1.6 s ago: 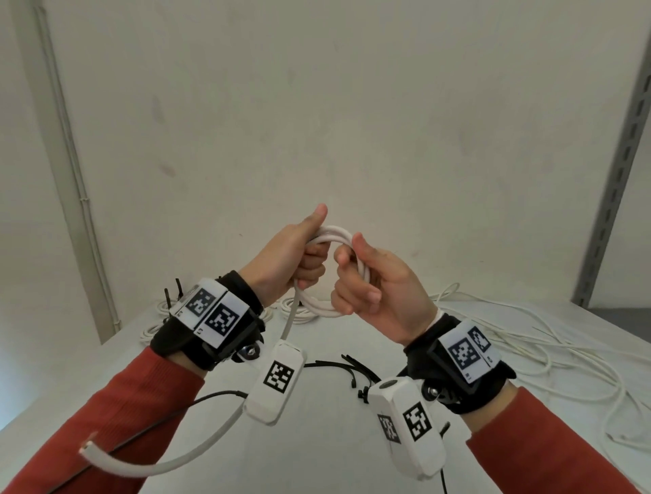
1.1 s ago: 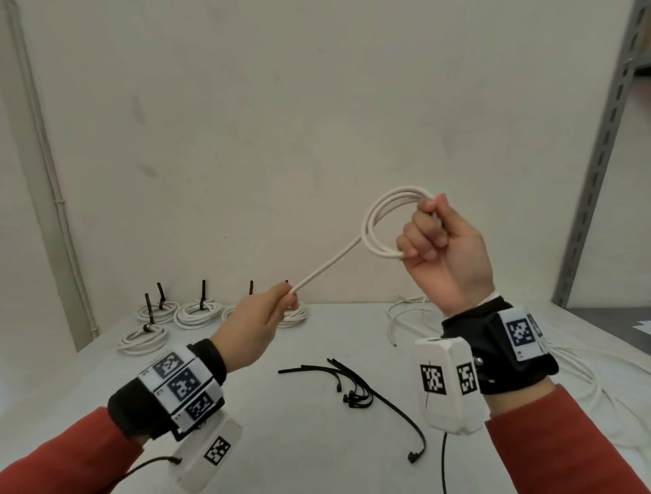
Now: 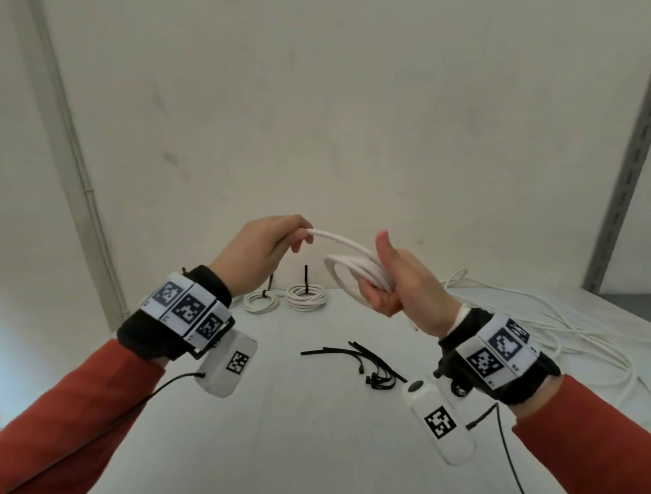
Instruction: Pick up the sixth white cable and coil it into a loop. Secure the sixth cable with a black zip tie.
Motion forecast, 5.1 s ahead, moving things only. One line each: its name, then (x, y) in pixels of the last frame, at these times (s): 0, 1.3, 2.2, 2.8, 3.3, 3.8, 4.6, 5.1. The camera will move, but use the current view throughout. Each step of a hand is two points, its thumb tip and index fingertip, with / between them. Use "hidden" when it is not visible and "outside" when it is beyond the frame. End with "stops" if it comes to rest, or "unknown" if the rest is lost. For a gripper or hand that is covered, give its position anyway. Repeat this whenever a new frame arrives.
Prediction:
white cable: (356, 271) (338, 288) (344, 269) (343, 303) (339, 314) (313, 326) (302, 313) (306, 297)
black zip tie: (337, 350) (337, 350) (337, 350) (337, 350) (337, 350) (342, 351) (311, 308) (319, 292)
left hand: (306, 228)/(311, 244) (325, 236)/(334, 273) (306, 251)/(332, 273) (324, 266)/(333, 277) (323, 282)/(323, 295) (297, 295)/(299, 304) (284, 283)/(280, 297) (290, 272)/(284, 287)
right hand: (381, 222)/(371, 303) (356, 254)/(344, 264) (372, 255)/(355, 252) (358, 269)/(355, 286) (355, 286)/(357, 301) (367, 362)/(357, 363) (329, 291)/(326, 286) (329, 290)/(330, 281)

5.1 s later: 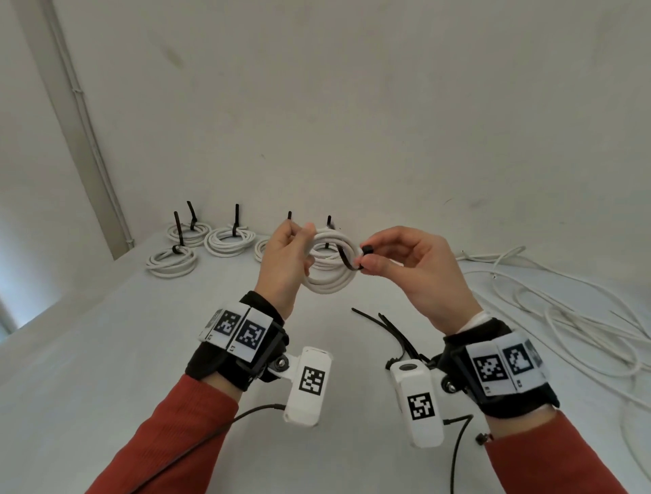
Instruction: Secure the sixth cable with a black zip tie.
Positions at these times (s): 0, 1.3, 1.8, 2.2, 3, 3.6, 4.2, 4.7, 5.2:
white cable: (329, 262) (384, 303) (384, 294) (386, 293) (375, 298) (365, 286) (351, 269) (337, 253) (326, 232)
black zip tie: (349, 264) (384, 259) (385, 252) (385, 251) (388, 258) (387, 256) (381, 249) (339, 212) (300, 192)
left hand: (310, 226)/(301, 245) (380, 265)/(361, 276) (379, 259)/(362, 270) (380, 258)/(363, 271) (378, 266)/(360, 276) (375, 264)/(357, 271) (378, 268)/(360, 256) (337, 224)/(337, 228) (300, 203)/(314, 216)
right hand: (363, 261)/(364, 248) (389, 240)/(397, 225) (393, 243)/(395, 234) (392, 243)/(395, 234) (396, 234)/(394, 243) (397, 247)/(405, 222) (391, 243)/(386, 258) (391, 234)/(391, 228) (391, 229)/(404, 222)

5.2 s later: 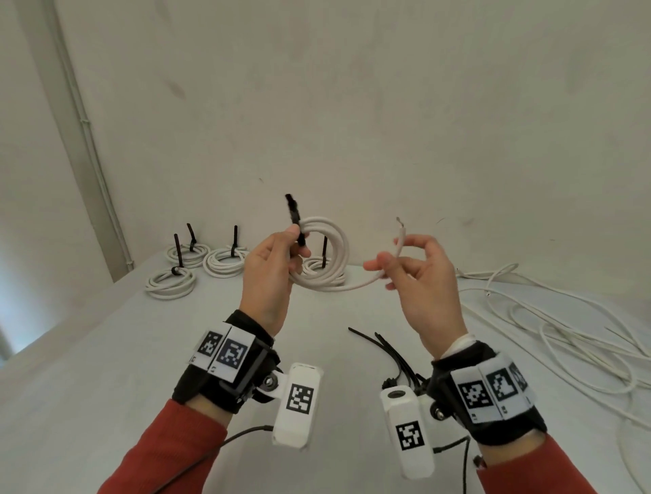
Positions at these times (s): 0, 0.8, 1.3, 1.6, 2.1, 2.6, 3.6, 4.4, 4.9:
white cable: (320, 255) (356, 284) (355, 285) (355, 284) (347, 278) (342, 274) (343, 272) (339, 265) (337, 275)
black zip tie: (295, 217) (366, 253) (371, 261) (373, 262) (369, 254) (368, 252) (369, 272) (363, 264) (362, 254)
left hand: (295, 227)/(309, 239) (365, 262)/(367, 271) (369, 275)/(369, 272) (369, 274)/(367, 244) (356, 269)/(348, 262) (349, 265)/(345, 258) (354, 272)/(356, 264) (350, 268)/(355, 245) (330, 245)/(335, 242)
right hand: (383, 251)/(394, 244) (384, 257)/(370, 246) (386, 237)/(369, 259) (377, 248)/(371, 260) (373, 263)/(370, 264) (375, 264)/(364, 275) (372, 269)/(357, 288) (365, 259)/(346, 275) (367, 273)/(367, 260)

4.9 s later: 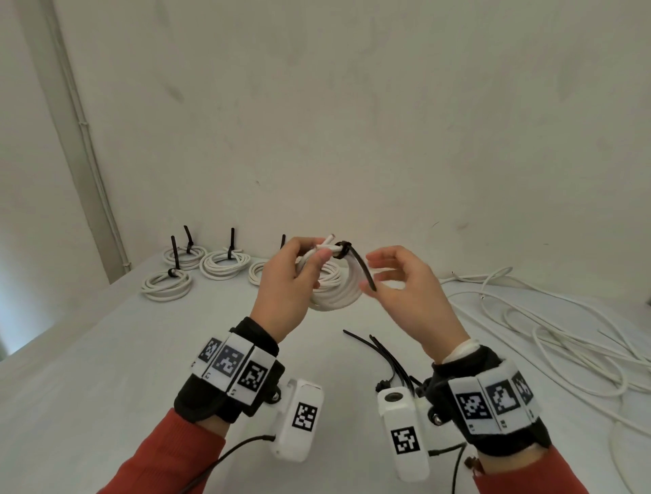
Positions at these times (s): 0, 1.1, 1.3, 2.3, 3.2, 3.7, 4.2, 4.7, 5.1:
white cable: (331, 277) (340, 287) (331, 291) (336, 281) (336, 270) (331, 273) (335, 282) (321, 299) (326, 296)
black zip tie: (355, 257) (350, 246) (351, 253) (358, 242) (365, 235) (362, 242) (360, 244) (341, 262) (338, 260)
left hand: (324, 247)/(329, 244) (327, 276)/(320, 257) (318, 264)/(320, 259) (316, 259)/(327, 250) (325, 262)/(332, 248) (304, 248)/(323, 240) (313, 265)/(328, 249) (307, 284)/(312, 275) (304, 277)/(303, 274)
right hand: (360, 275)/(360, 263) (356, 271)/(347, 282) (354, 275)/(335, 283) (357, 269)/(343, 279) (351, 281)/(346, 267) (354, 272)/(333, 277) (361, 270)/(343, 275) (342, 285)/(322, 289) (342, 282)/(322, 284)

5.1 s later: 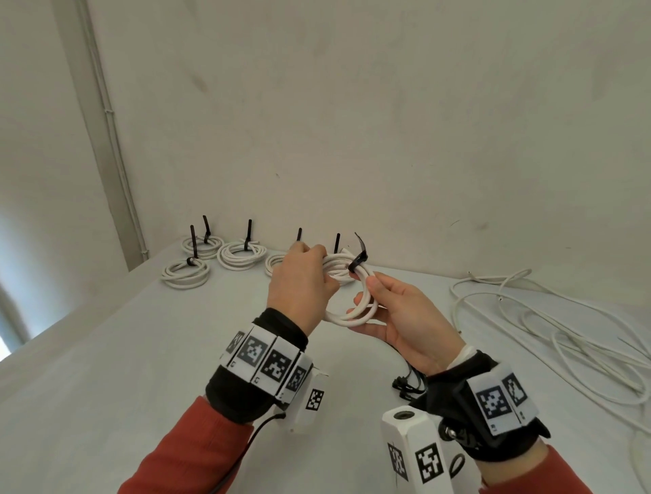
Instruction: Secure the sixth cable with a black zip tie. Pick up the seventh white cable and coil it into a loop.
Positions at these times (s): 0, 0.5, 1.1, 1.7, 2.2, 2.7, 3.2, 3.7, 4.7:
white cable: (348, 290) (348, 282) (248, 282) (238, 280) stops
black zip tie: (360, 255) (374, 252) (261, 259) (252, 262) stops
white cable: (570, 339) (570, 339) (570, 339) (570, 339) (570, 339) outside outside outside (449, 239)
left hand: (327, 271)/(325, 268) (328, 262)/(332, 260) (252, 283)/(232, 288) (240, 284)/(215, 265) (411, 292)/(413, 294) (520, 354)/(526, 333) (579, 233)/(569, 234) (459, 70)/(465, 72) (316, 191)/(321, 198)
right hand: (365, 277)/(345, 278) (371, 281)/(354, 279) (270, 267)/(266, 273) (258, 282)/(268, 280) (510, 337)/(516, 323) (593, 408)/(586, 403) outside outside (542, 233)/(536, 240)

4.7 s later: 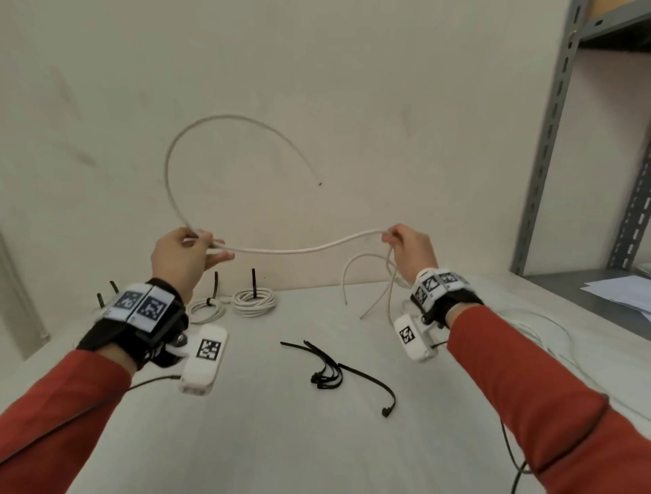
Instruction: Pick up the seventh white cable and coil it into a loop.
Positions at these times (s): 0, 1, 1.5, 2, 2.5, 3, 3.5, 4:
white cable: (295, 251) (233, 196) (221, 204) (211, 215) (240, 200) (245, 168) (248, 197) (266, 185)
left hand: (208, 236)/(213, 240) (232, 201)/(240, 230) (114, 203)/(132, 220) (57, 220)/(68, 227) (255, 252)/(223, 186) (160, 165)/(167, 173) (106, 237)/(116, 245) (209, 255)/(221, 251)
right hand: (387, 233)/(386, 239) (250, 184)/(247, 181) (340, 219)/(354, 244) (369, 239)/(395, 263) (303, 207)/(300, 210) (325, 209)/(327, 221) (403, 216)/(400, 225) (350, 174)/(340, 165)

